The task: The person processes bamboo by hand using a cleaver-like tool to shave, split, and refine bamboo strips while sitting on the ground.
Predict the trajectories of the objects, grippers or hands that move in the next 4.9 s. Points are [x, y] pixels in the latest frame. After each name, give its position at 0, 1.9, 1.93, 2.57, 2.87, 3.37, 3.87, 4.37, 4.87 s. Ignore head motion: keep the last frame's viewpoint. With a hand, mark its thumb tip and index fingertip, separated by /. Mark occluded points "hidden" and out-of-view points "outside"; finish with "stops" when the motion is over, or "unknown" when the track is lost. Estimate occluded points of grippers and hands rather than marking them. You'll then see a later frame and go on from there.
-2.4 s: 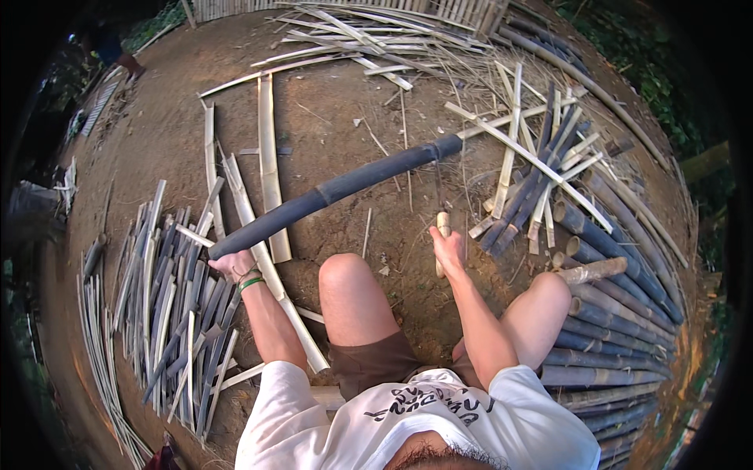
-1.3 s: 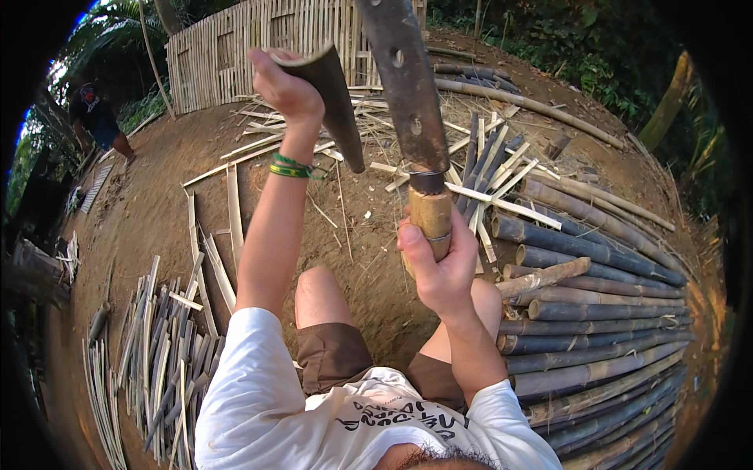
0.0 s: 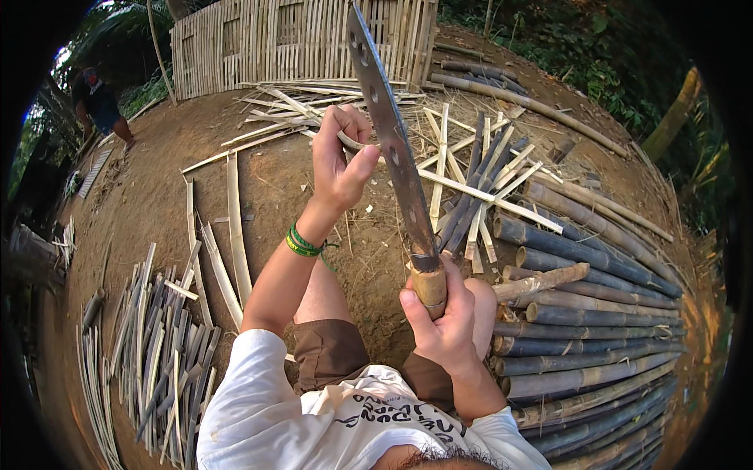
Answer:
cleaver with wooden handle: [402, 176] [415, 175] [415, 174] [440, 172] [448, 168] [410, 114] [310, 74] [252, 68] [295, 35]
thick wooden club: [542, 282] [542, 282] [542, 282] [542, 282] [542, 282] [542, 282] [542, 282] [549, 289] [592, 238]
dark split bamboo length: [351, 141] [374, 150] [375, 146] [388, 129] [399, 125] [394, 112] [393, 96] [356, 99] [362, 84]
left hand: [377, 145]/[349, 138] [392, 159]/[369, 144] [391, 158]/[370, 141] [565, 62]/[582, 5] [562, 47]/outside outside [315, 152]/[317, 144] [242, 159]/[233, 162] [246, 102]/[239, 102]
right hand: [403, 293]/[418, 259] [416, 291]/[434, 261] [416, 287]/[435, 257] [430, 251]/[453, 222] [433, 249]/[452, 221] [407, 197]/[424, 181] [437, 158]/[413, 155] [509, 283]/[522, 305] [549, 274]/[561, 268]

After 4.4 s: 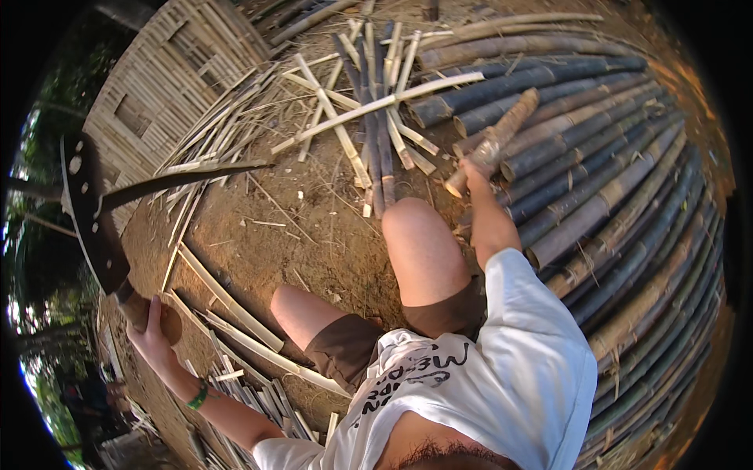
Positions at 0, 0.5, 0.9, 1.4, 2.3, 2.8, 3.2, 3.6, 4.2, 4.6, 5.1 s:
cleaver with wooden handle: [104, 249] [101, 198] [90, 178] [124, 160] [152, 154] [181, 169] [187, 160] [200, 156] [210, 178] [226, 181] [233, 191]
thick wooden club: [497, 139] [479, 70] outside outside outside [250, 12] [240, 85] [273, 39] [283, 143] [486, 102] [562, 66]
dark split bamboo length: [177, 180] [166, 171] [148, 164] [167, 152] [180, 132] [197, 120] [204, 119] [217, 106] [213, 109] [218, 110] [195, 151]
left hand: [156, 302]/[156, 306] [125, 266]/[122, 269] [112, 238]/[109, 242] [134, 225]/[129, 226] [157, 211]/[151, 206] [176, 205]/[168, 195] [183, 203]/[176, 196] [195, 191]/[189, 180] [207, 208]/[202, 207] [235, 201]/[230, 206] [253, 193]/[261, 194]
right hand: [456, 163]/[486, 170] [469, 137]/[479, 120] [277, 42]/outside [216, 56]/outside [233, 83]/[251, 17] [259, 114]/[261, 59] [291, 177]/[295, 136] [284, 121]/[291, 82] [323, 182]/[328, 166] [498, 159]/[517, 136] [278, 198]/[288, 188]

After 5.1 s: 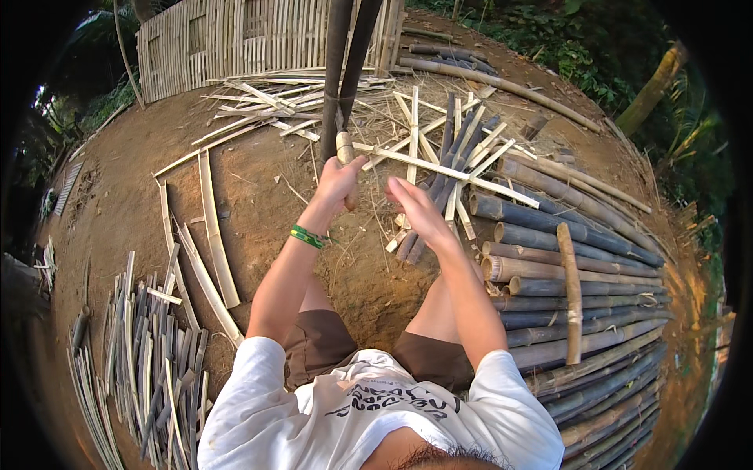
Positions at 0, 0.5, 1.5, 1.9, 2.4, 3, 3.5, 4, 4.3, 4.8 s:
cleaver with wooden handle: [344, 139] [351, 150] [347, 163] [317, 178] [304, 131] [308, 104] [332, 86] [321, 86] [300, 89] [361, 20]
dark split bamboo length: [348, 82] [330, 75] [312, 92] [299, 88] [314, 66] [337, 65] [356, 83] [348, 81] [328, 77] [384, 5]
left hand: [360, 155]/[359, 162] [272, 61]/[271, 57] [212, 15]/[249, 31] outside/[249, 12] [298, 158]/[287, 160] [293, 130]/[287, 134] [318, 106]/[310, 108] [303, 112]/[296, 115] [288, 123]/[285, 126] [358, 57]/[346, 62]
right hand: [394, 179]/[391, 177] [342, 174]/[357, 168] [363, 200]/[366, 189] [314, 202]/[323, 192] [311, 141]/[278, 160] [482, 309]/[484, 315] [438, 430]/[442, 435] [490, 382]/[500, 388] [497, 352]/[512, 367] [532, 379]/[528, 386]

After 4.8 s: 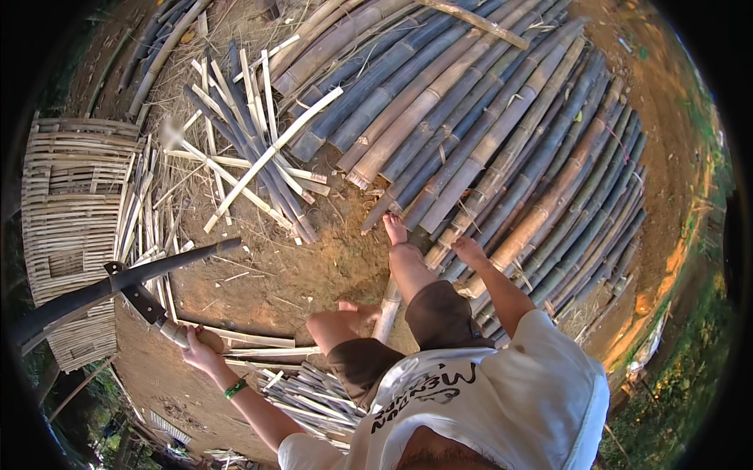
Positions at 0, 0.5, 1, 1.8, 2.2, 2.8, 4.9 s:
cleaver with wooden handle: [149, 309] [148, 272] [140, 210] [175, 178] [203, 194] [237, 347] [228, 381]
thick wooden club: [476, 20] [476, 20] [476, 20] [464, 20] [465, 34] [327, 24] [277, 280]
dark split bamboo length: [124, 280] [108, 241] [116, 179] [192, 152] [182, 177] [200, 353] [198, 381]
left hand: [190, 325]/[188, 323] [189, 298]/[190, 294] [179, 237]/[184, 239] [212, 187]/[218, 188] [244, 193]/[248, 196] [278, 329]/[280, 330] [257, 386]/[257, 384]
right hand: [452, 243]/[458, 241] [496, 273]/[501, 272] [500, 216]/[506, 219] [428, 24]/[432, 3] [442, 41]/[433, 25] [315, 26]/[306, 1] [310, 290]/[287, 301]

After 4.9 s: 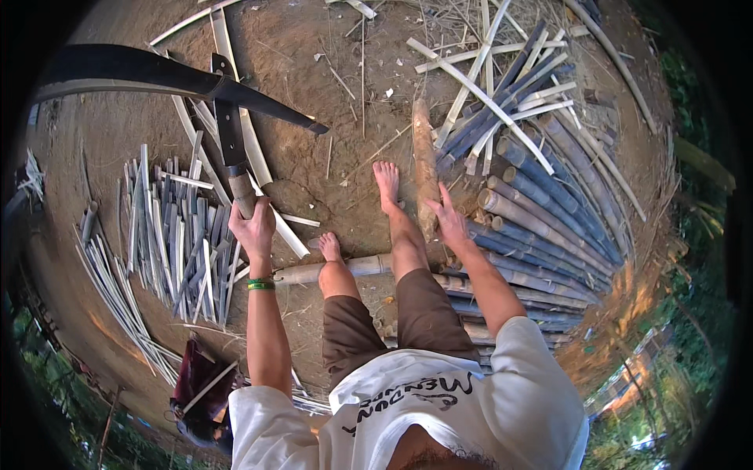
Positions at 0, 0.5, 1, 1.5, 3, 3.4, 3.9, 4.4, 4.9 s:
cleaver with wooden handle: [232, 141] [255, 124] [272, 105] [268, 111] [293, 115] [294, 113] [312, 110] stops
thick wooden club: [426, 170] [416, 182] [398, 168] [412, 208] [376, 238] [457, 275] [418, 227] [374, 198] [355, 169]
dark split bamboo length: [200, 82] [273, 82] [307, 88] [293, 77] [328, 51] [325, 57] [372, 44] [364, 41] [326, 39]
left hand: [262, 199]/[261, 197] [266, 174]/[265, 172] [269, 145]/[265, 140] [264, 148]/[256, 142] [262, 147]/[256, 138] [268, 145]/[262, 138] [286, 134]/[282, 129] [280, 133]/[276, 128] [288, 129]/[282, 127]
right hand: [439, 218]/[426, 199] [429, 238]/[413, 234] [410, 214]/[416, 204] [423, 215]/[428, 198] [378, 212]/[386, 190] [411, 221]/[432, 204] [407, 197]/[421, 171] [372, 180]/[381, 166] [360, 166]/[371, 152]

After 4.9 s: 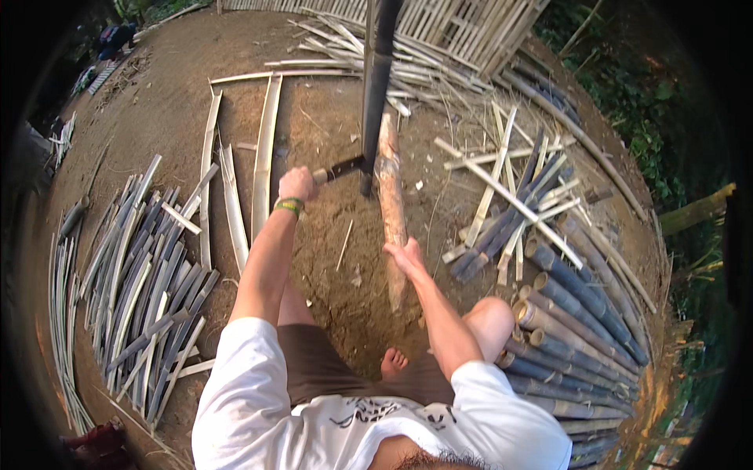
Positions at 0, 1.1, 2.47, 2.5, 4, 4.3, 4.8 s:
cleaver with wooden handle: [337, 170] [338, 177] [332, 183] [334, 183] [358, 209] [275, 176] [236, 252]
thick wooden club: [392, 211] [413, 188] [371, 240] [368, 242] [352, 254] [352, 247] [359, 274]
dark split bamboo length: [376, 88] [377, 115] [425, 332] [426, 333] [498, 164] stops
left hand: [310, 182]/[304, 181] [311, 201]/[306, 198] [322, 207]/[313, 207] [322, 207]/[313, 207] [359, 242]/[341, 227] [274, 221]/[254, 207] [255, 285]/[238, 283]
right hand: [385, 246]/[397, 237] [403, 238]/[419, 224] [361, 257]/[384, 238] [362, 255]/[380, 239] [345, 230]/[344, 238] [326, 267]/[356, 254] [351, 325]/[372, 302]

